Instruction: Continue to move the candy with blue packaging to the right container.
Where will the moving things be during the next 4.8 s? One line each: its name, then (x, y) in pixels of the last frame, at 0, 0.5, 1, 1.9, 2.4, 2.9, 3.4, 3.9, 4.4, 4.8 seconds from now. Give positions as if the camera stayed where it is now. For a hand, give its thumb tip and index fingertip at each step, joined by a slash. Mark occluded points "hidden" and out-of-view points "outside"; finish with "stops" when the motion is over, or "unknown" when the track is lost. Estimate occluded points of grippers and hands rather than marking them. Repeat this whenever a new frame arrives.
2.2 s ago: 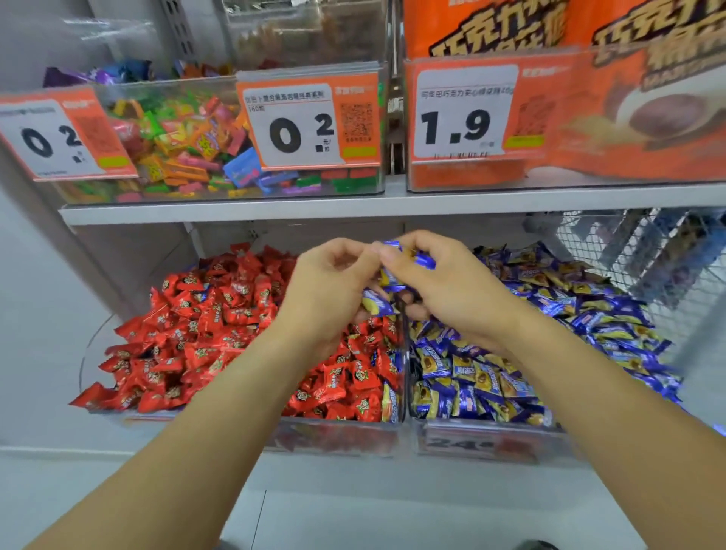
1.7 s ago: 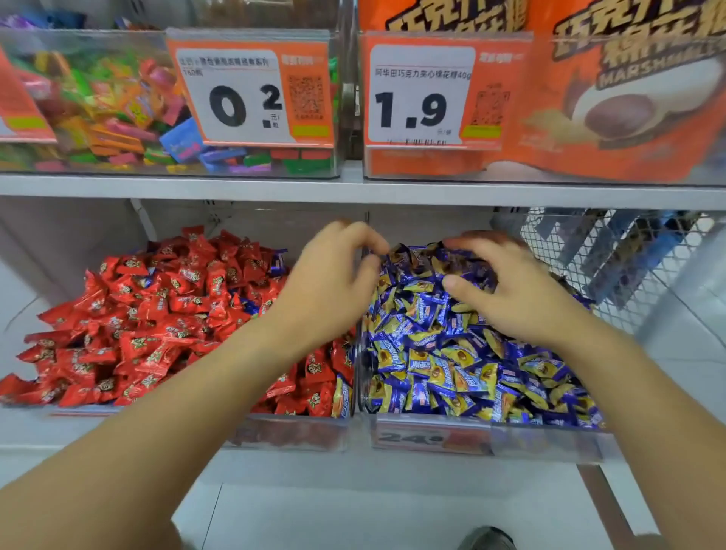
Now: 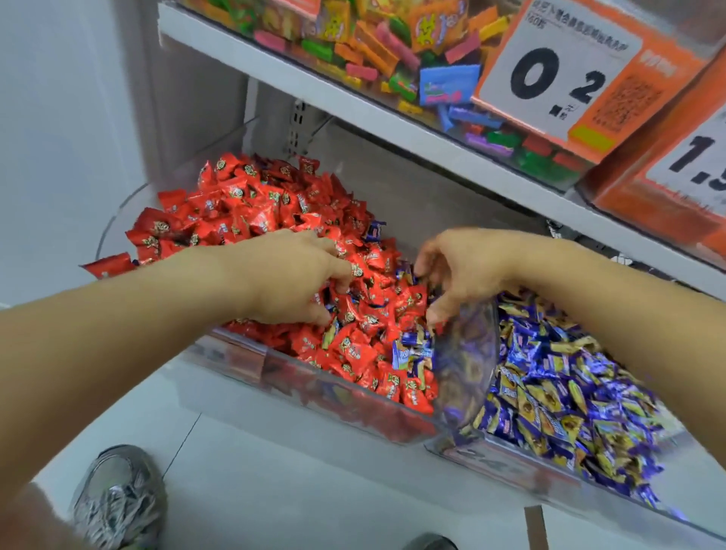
blue-wrapped candies: hidden hidden hidden (392, 280) (423, 269) (429, 271) (439, 261) (532, 290) hidden hidden
blue-wrapped candies: hidden hidden hidden hidden hidden (370, 285) (391, 242) (485, 251) hidden hidden
right hand: (428, 325)/(418, 278) (415, 336)/(389, 256) (419, 329)/(368, 285) (390, 299)/(384, 270) (404, 279)/(413, 257) (418, 278)/(423, 279) (435, 253)/(432, 263) (534, 264)/(528, 264) (587, 289)/(564, 274) (450, 268)/(448, 259)

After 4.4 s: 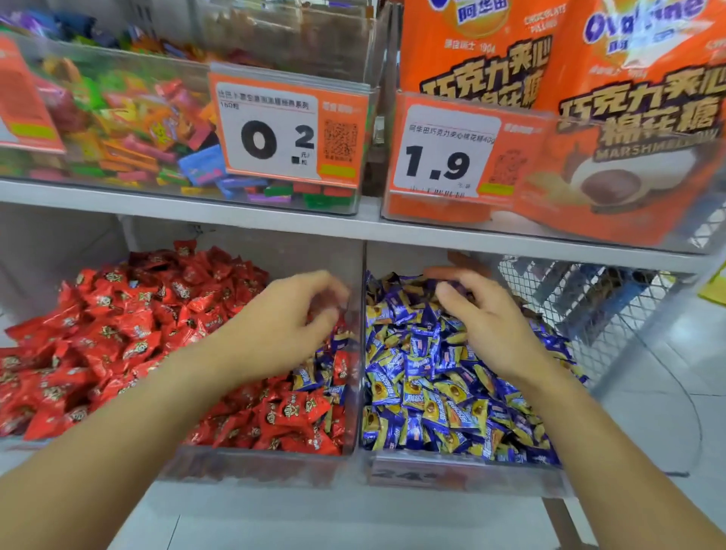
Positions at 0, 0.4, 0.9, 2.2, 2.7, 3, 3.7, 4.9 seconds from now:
blue-wrapped candies: hidden (291, 378) (257, 358) (231, 301) (279, 308) (307, 284) hidden hidden
blue-wrapped candies: hidden hidden (302, 360) (283, 335) (314, 286) (418, 293) hidden hidden
left hand: (335, 311)/(349, 297) (291, 386)/(298, 369) (257, 364)/(255, 346) (258, 294)/(233, 318) (315, 299)/(314, 313) (331, 291)/(331, 289) (320, 379)/(328, 364) unknown
right hand: (435, 281)/(418, 273) (293, 307)/(290, 299) (319, 393)/(287, 343) (256, 337)/(286, 316) (301, 286)/(323, 302) (404, 292)/(415, 281) (394, 301)/(391, 292) unknown

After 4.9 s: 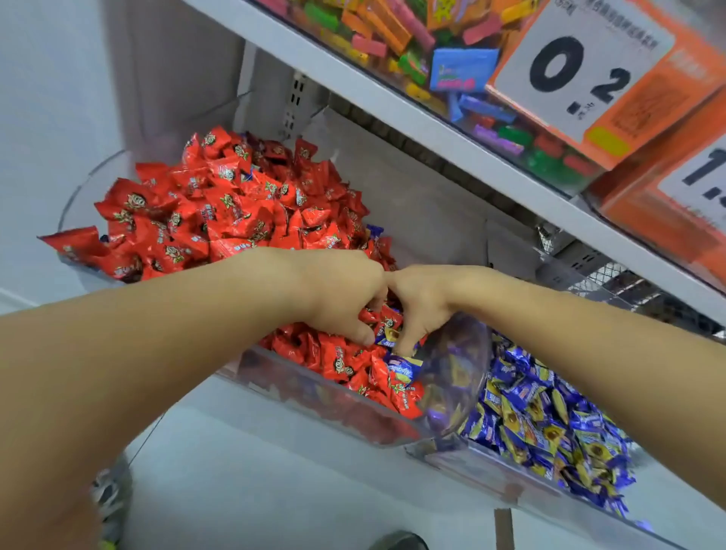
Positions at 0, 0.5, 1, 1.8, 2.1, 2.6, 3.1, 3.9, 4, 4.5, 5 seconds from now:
blue-wrapped candies: hidden hidden (368, 266) (375, 234) (374, 266) (371, 258) (368, 256) (367, 254) (369, 243) stops
blue-wrapped candies: hidden hidden hidden hidden hidden hidden hidden (411, 287) (422, 259) (423, 308) (421, 307)

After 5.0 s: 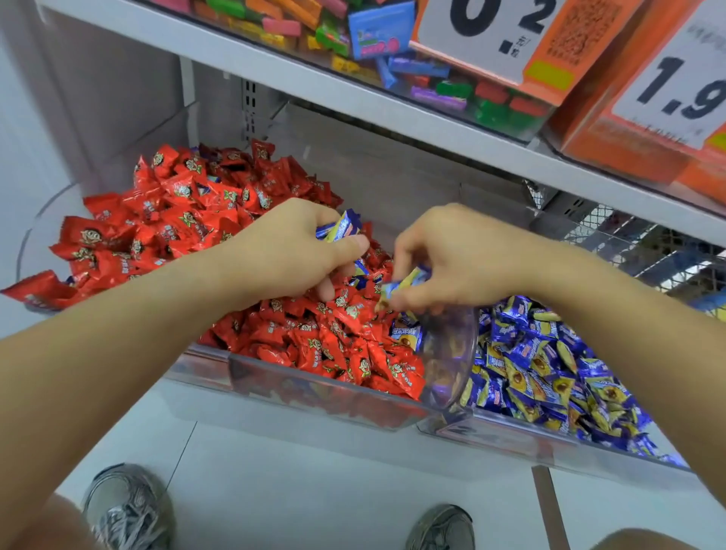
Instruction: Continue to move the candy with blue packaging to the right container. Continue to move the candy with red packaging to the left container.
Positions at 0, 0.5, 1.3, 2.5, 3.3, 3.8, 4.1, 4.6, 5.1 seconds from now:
blue-wrapped candies: (340, 229) (522, 240) hidden hidden hidden hidden hidden hidden hidden
blue-wrapped candies: (404, 286) (588, 290) hidden hidden hidden hidden hidden hidden hidden
heap of red-wrapped candies: (187, 215) (187, 215) (187, 215) (290, 230) (314, 240) (308, 270) (348, 282) (349, 302) (354, 315)
left hand: (368, 238)/(350, 263) (537, 245)/(520, 242) (346, 347)/(327, 310) (243, 265)/(243, 224) (204, 303)/(203, 245) (218, 275)/(204, 248) (231, 269)/(211, 240) (227, 261)/(218, 245) (227, 242)/(202, 184)
right hand: (389, 304)/(401, 291) (572, 305)/(577, 297) (516, 261)/(506, 229) (293, 241)/(279, 210) (285, 260)/(286, 232) (224, 229)/(216, 206) (319, 242)/(322, 232) (270, 278)/(255, 247) (228, 240)/(218, 190)

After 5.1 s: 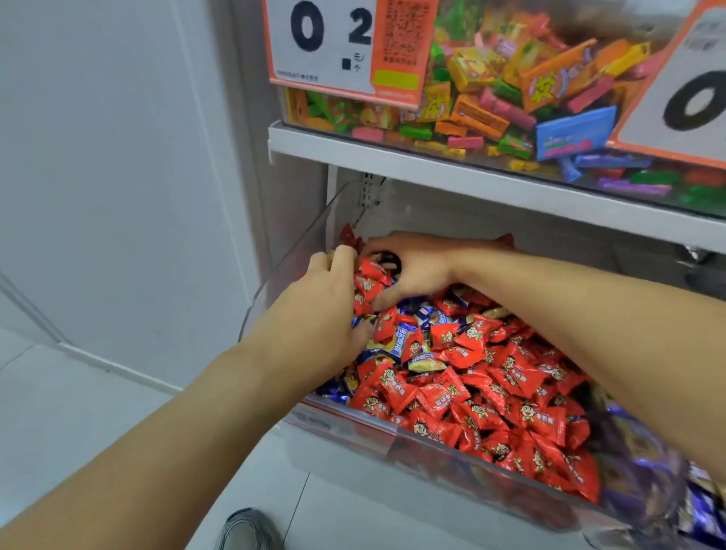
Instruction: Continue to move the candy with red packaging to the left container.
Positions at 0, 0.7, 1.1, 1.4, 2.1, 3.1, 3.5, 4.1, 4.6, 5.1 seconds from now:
blue-wrapped candies: hidden (438, 333) (463, 304) (472, 294) (456, 310) (498, 300) outside hidden hidden hidden
blue-wrapped candies: hidden (377, 333) (358, 283) (372, 348) (382, 307) (435, 274) outside hidden hidden hidden
left hand: (380, 320)/(359, 266) (389, 358)/(390, 317) (345, 268)/(375, 273) (400, 366)/(383, 338) (401, 313)/(392, 281) (476, 257)/(442, 278) outside outside outside outside
right hand: (368, 310)/(356, 263) (436, 352)/(424, 317) (459, 315)/(457, 282) (463, 284)/(470, 263) (419, 306)/(424, 303) (500, 272)/(473, 294) outside outside outside outside

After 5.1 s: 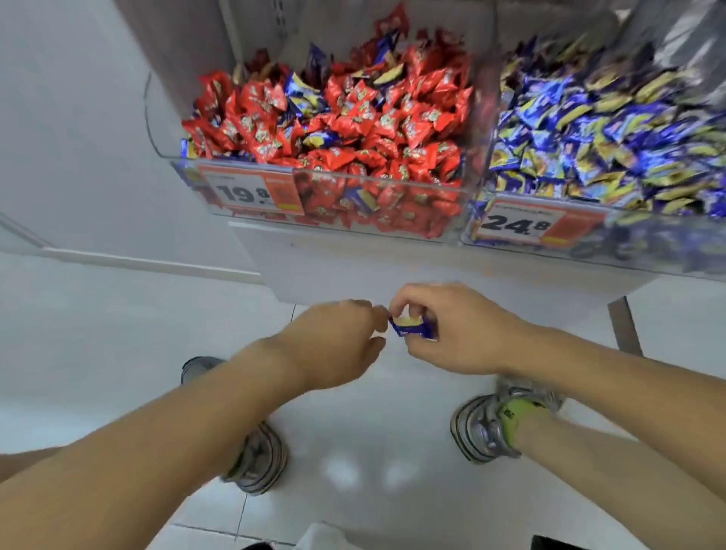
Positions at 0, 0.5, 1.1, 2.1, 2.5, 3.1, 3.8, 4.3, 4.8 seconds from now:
blue-wrapped candies: hidden hidden (301, 95) (272, 67) (256, 65) (285, 124) (308, 118) (298, 29) (587, 42)
blue-wrapped candies: hidden hidden hidden (314, 41) (331, 52) (347, 82) (348, 107) (368, 32) (653, 66)
left hand: (381, 332)/(380, 328) (396, 186)/(396, 184) (325, 108)/(310, 88) (248, 32)/(268, 30) (298, 49)/(271, 87) (302, 144)/(290, 128) (328, 152)/(331, 125) (328, 3)/(323, 39) (621, 46)/(601, 17)
right hand: (408, 336)/(393, 320) (560, 95)/(570, 74) (303, 92)/(299, 52) (327, 24)/(301, 6) (333, 23)/(332, 47) (342, 49)/(325, 64) (344, 119)/(346, 108) (342, 5)/(352, 32) outside/(653, 26)

